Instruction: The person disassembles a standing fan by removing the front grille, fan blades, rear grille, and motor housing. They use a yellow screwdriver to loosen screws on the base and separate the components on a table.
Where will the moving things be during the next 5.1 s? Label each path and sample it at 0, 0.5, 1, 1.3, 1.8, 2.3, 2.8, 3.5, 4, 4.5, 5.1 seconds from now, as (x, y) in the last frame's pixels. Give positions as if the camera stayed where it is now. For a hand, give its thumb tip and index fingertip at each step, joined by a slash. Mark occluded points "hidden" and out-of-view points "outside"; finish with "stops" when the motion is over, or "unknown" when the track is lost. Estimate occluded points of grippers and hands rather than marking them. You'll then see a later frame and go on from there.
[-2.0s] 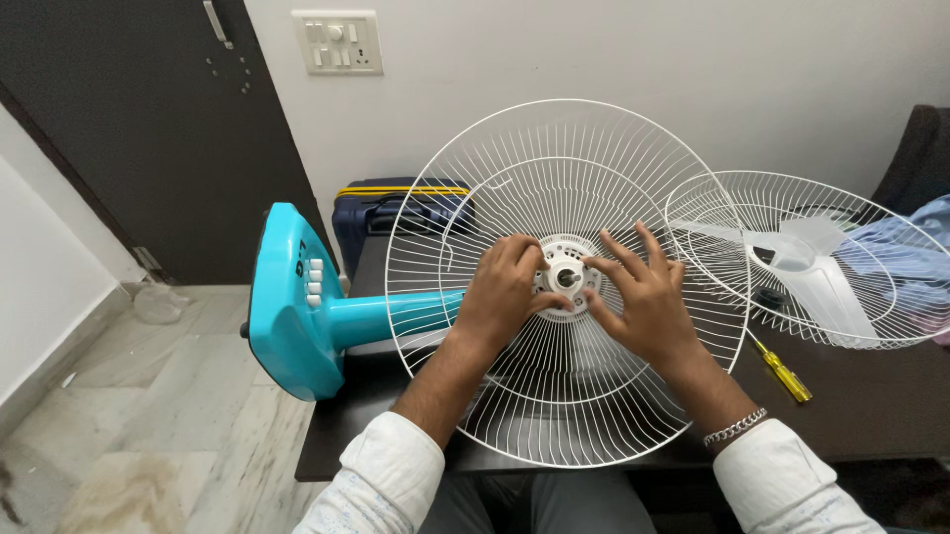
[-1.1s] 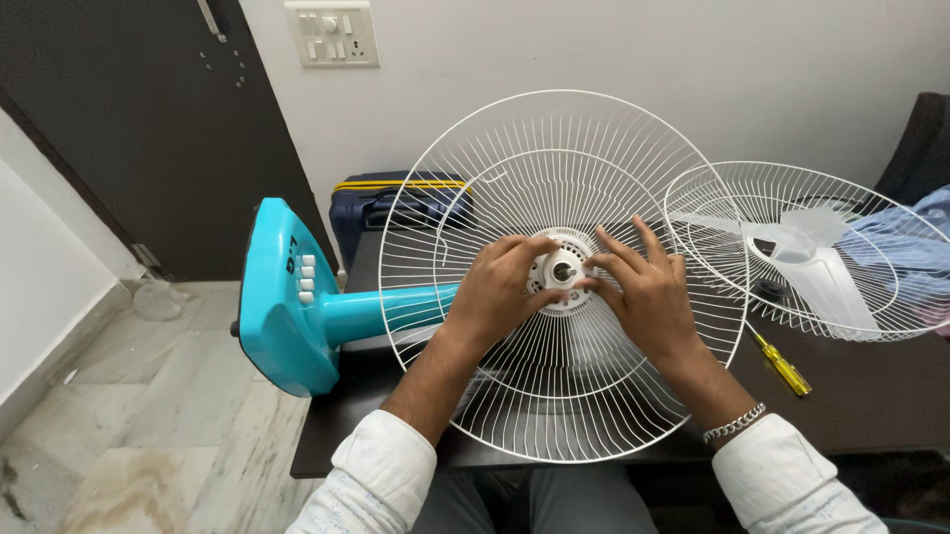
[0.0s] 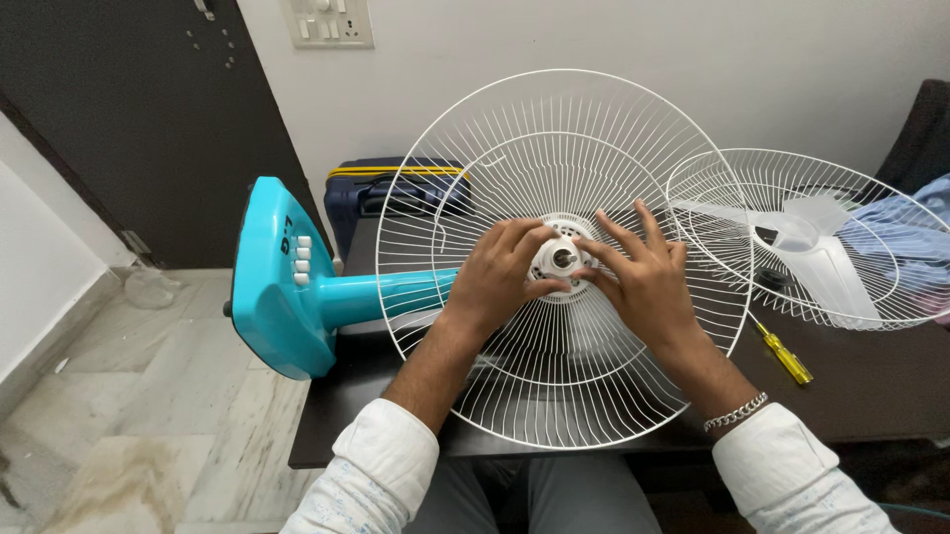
white plastic lock nut: (560, 258) (560, 259) (556, 256) (555, 256) (555, 259) (550, 262) (578, 268) (585, 263) stops
white wire rear grille: (561, 260) (562, 259) (559, 256) (560, 256) (558, 261) (558, 264) (587, 279) (593, 278) (591, 282) (587, 283) (587, 275)
turquoise fan body with white motor: (373, 295) (373, 295) (373, 295) (373, 295) (375, 301) (377, 294) (387, 326) (385, 335) stops
left hand: (567, 295)/(549, 233) (566, 298)/(544, 242) (565, 290)/(558, 235) (564, 288)/(559, 237) (563, 292)/(558, 244) (565, 289)/(537, 246) (605, 295)/(563, 261) (611, 289)/(582, 246) (592, 303)/(569, 250) (572, 302)/(590, 255) (607, 296)/(594, 225)
right hand: (577, 279)/(583, 243) (587, 263)/(588, 247) (638, 257)/(630, 228) (733, 264)/(748, 244) (621, 331)/(619, 314) (616, 338)/(614, 323) (637, 343)/(639, 333) (709, 256)/(712, 252) (625, 313)/(620, 219) (600, 323)/(602, 242) (607, 320)/(608, 242)

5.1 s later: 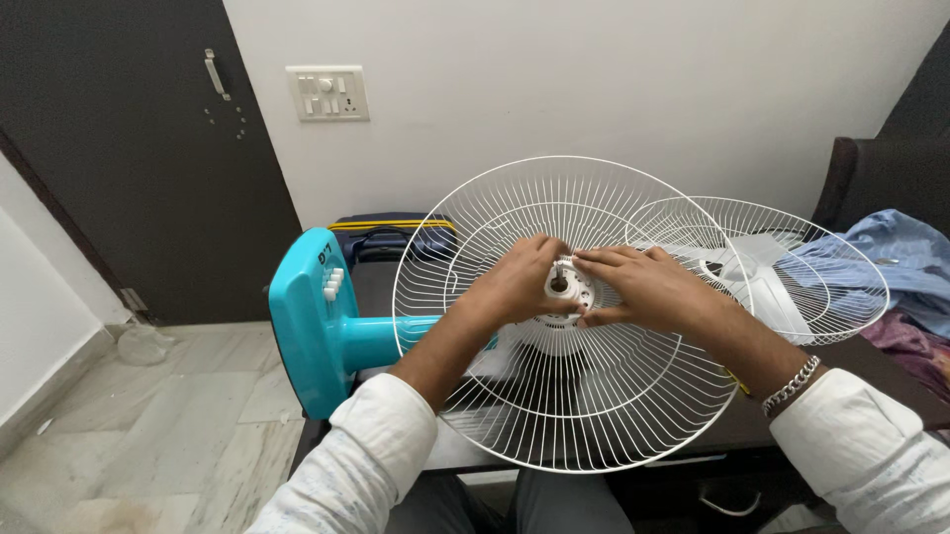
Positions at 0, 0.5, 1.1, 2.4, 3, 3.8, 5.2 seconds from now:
left hand: (582, 312)/(568, 252) (573, 309)/(543, 272) (575, 296)/(536, 293) (557, 313)/(562, 272) (566, 320)/(580, 249) (574, 314)/(553, 256) (579, 306)/(563, 258)

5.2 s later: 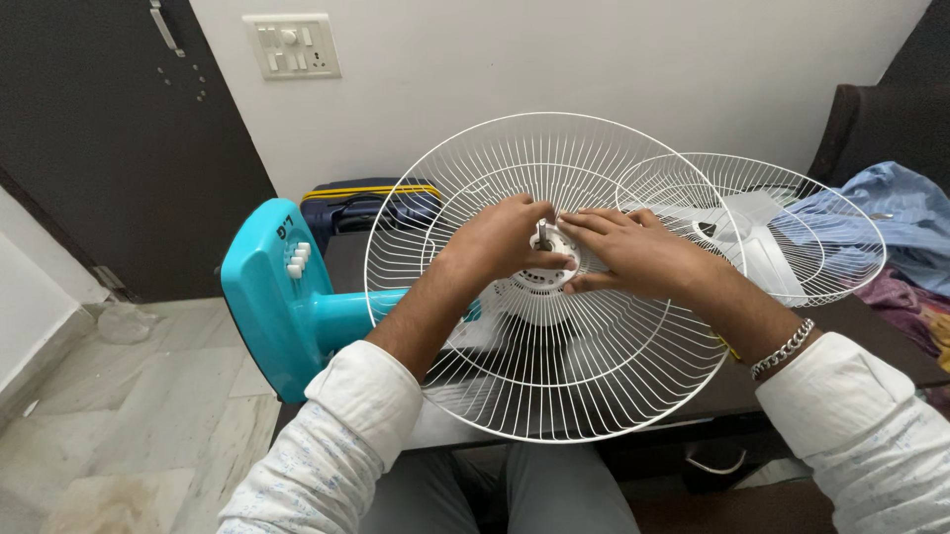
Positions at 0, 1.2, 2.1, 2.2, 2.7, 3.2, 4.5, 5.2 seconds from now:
white plastic lock nut: (543, 248) (543, 245) (543, 243) (543, 243) (542, 242) (544, 242) (535, 203) (536, 222)
left hand: (569, 271)/(551, 221) (546, 277)/(520, 222) (559, 261)/(516, 230) (549, 283)/(561, 201) (568, 262)/(518, 256) (546, 275)/(552, 224) (544, 224)/(531, 187) (546, 248)/(540, 201)
right hand: (569, 295)/(565, 226) (569, 291)/(565, 225) (570, 288)/(566, 224) (571, 290)/(565, 223) (570, 290)/(569, 225) (569, 289)/(565, 224) (571, 283)/(568, 222) (566, 227)/(554, 195)

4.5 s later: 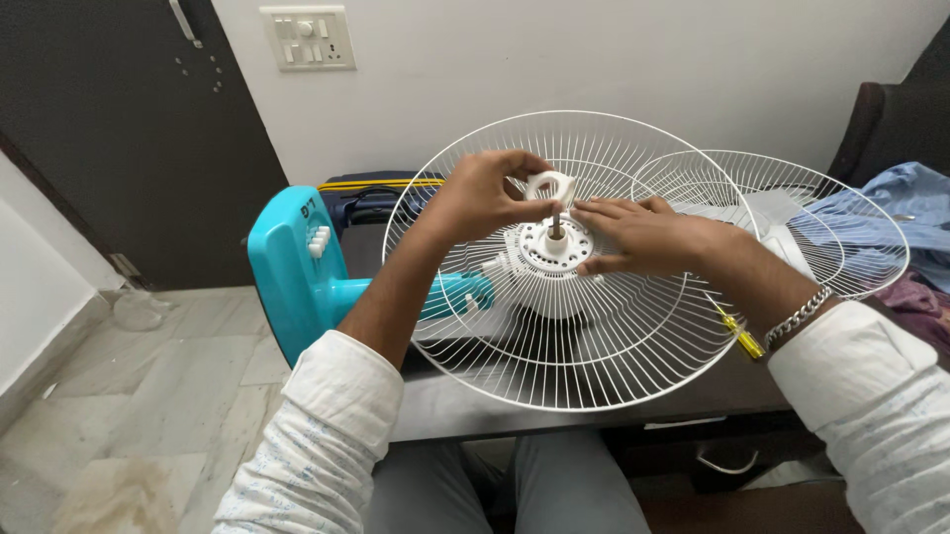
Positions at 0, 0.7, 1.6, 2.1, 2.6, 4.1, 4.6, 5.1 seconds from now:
white plastic lock nut: (549, 188) (549, 209) (760, 121) (747, 246) (710, 270) stops
white wire rear grille: (560, 249) (561, 250) (562, 236) (560, 236) (556, 233) (568, 212) (773, 55) (804, 187)
turquoise fan body with white motor: (367, 297) (367, 297) (367, 297) (367, 297) (367, 297) (409, 300) (410, 300) (419, 286)
left hand: (557, 209)/(545, 174) (558, 234)/(553, 187) (556, 243)/(545, 217) (550, 247)/(542, 220) (548, 248)/(543, 215) (433, 301)/(374, 245) (462, 319)/(462, 273) (469, 305)/(468, 271)
right hand: (582, 270)/(580, 212) (579, 214)/(567, 185) (768, 145)/(756, 131) (746, 258)/(754, 242) (776, 179)/(709, 190) (749, 191)/(716, 173) (931, 166)/(881, 150) (944, 250)/(903, 242)

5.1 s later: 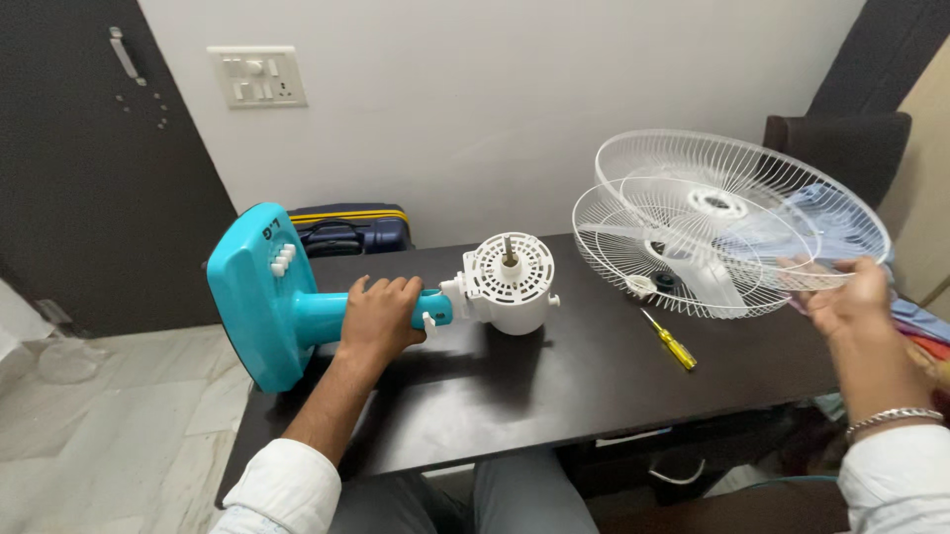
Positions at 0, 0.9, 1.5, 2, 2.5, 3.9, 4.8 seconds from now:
white wire rear grille: (721, 203) (687, 237) (660, 231) stops
turquoise fan body with white motor: (364, 314) (373, 305) (373, 300) (365, 293) (362, 295) (374, 300) (373, 300)
left hand: (416, 330)/(413, 297) (424, 321)/(422, 287) (424, 319)/(424, 276) (400, 289)/(410, 274) (399, 293)/(411, 273) (426, 324)/(431, 279) (438, 318)/(425, 274)
right hand: (839, 255)/(808, 249) (787, 251)/(801, 242) (536, 299)/(561, 221) (506, 325)/(525, 250) (511, 333)/(524, 276) (534, 286)/(555, 251) (545, 260)/(548, 241)

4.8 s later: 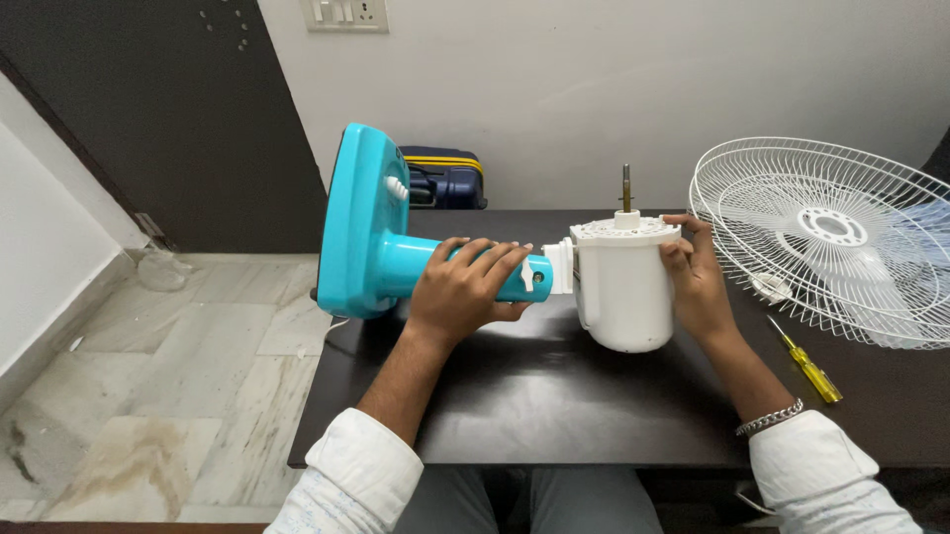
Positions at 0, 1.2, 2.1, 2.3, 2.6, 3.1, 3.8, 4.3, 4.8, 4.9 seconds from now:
turquoise fan body with white motor: (463, 270) (460, 268) (458, 272) (457, 272) (455, 275) (459, 277) (468, 265) (473, 245) stops
left hand: (530, 297)/(524, 246) (534, 299)/(522, 236) (527, 283)/(519, 242) (523, 285)/(517, 244) (522, 291)/(523, 250) (529, 296)/(527, 256) (534, 261)/(527, 234) (523, 256)/(521, 246) (317, 223)/(300, 192) (357, 268)/(318, 204)
right hand: (668, 244)/(669, 220) (645, 258)/(646, 220) (644, 267)/(648, 220) (642, 271)/(654, 219) (645, 285)/(664, 216) (648, 287)/(678, 214) (652, 267)/(647, 224) (661, 262)/(637, 241) (607, 309)/(623, 261) (605, 314)/(616, 272)

